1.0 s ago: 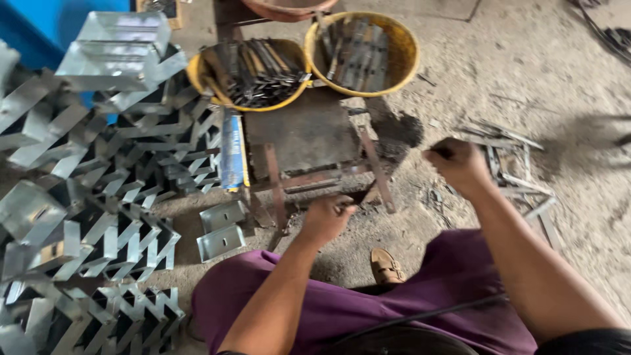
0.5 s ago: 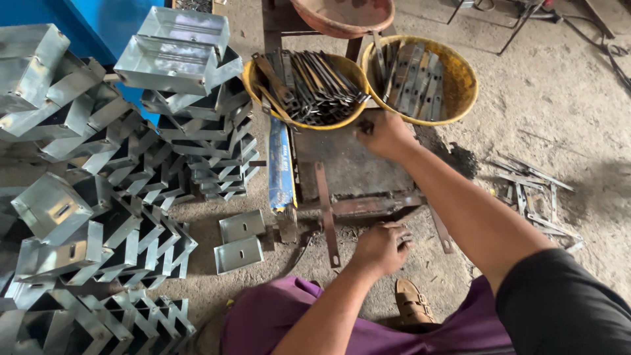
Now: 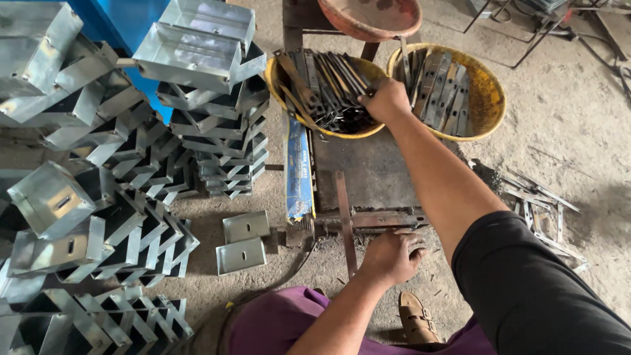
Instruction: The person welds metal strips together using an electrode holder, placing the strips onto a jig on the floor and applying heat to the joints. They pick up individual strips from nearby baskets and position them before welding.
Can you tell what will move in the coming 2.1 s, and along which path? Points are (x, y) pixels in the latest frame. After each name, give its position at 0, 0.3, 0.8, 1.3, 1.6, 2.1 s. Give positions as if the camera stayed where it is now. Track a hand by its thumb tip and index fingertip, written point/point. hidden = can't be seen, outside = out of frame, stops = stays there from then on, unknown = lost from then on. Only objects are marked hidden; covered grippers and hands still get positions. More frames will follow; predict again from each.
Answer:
flat metal strip: hidden (352, 71) (395, 194) (380, 232) (337, 206) (322, 199)
flat metal strip: hidden (358, 71) (399, 197) (394, 241) (419, 239) (426, 262)
left hand: (426, 252)/(422, 240) (424, 250)/(420, 239) (391, 221)/(403, 225) (391, 248)/(384, 249) (343, 234)/(325, 209) (330, 217)/(314, 202)
right hand: (360, 99)/(369, 93) (366, 95)/(374, 84) (429, 241)/(434, 223) (406, 284)/(396, 271) (431, 290)/(415, 279) (426, 270)/(413, 255)

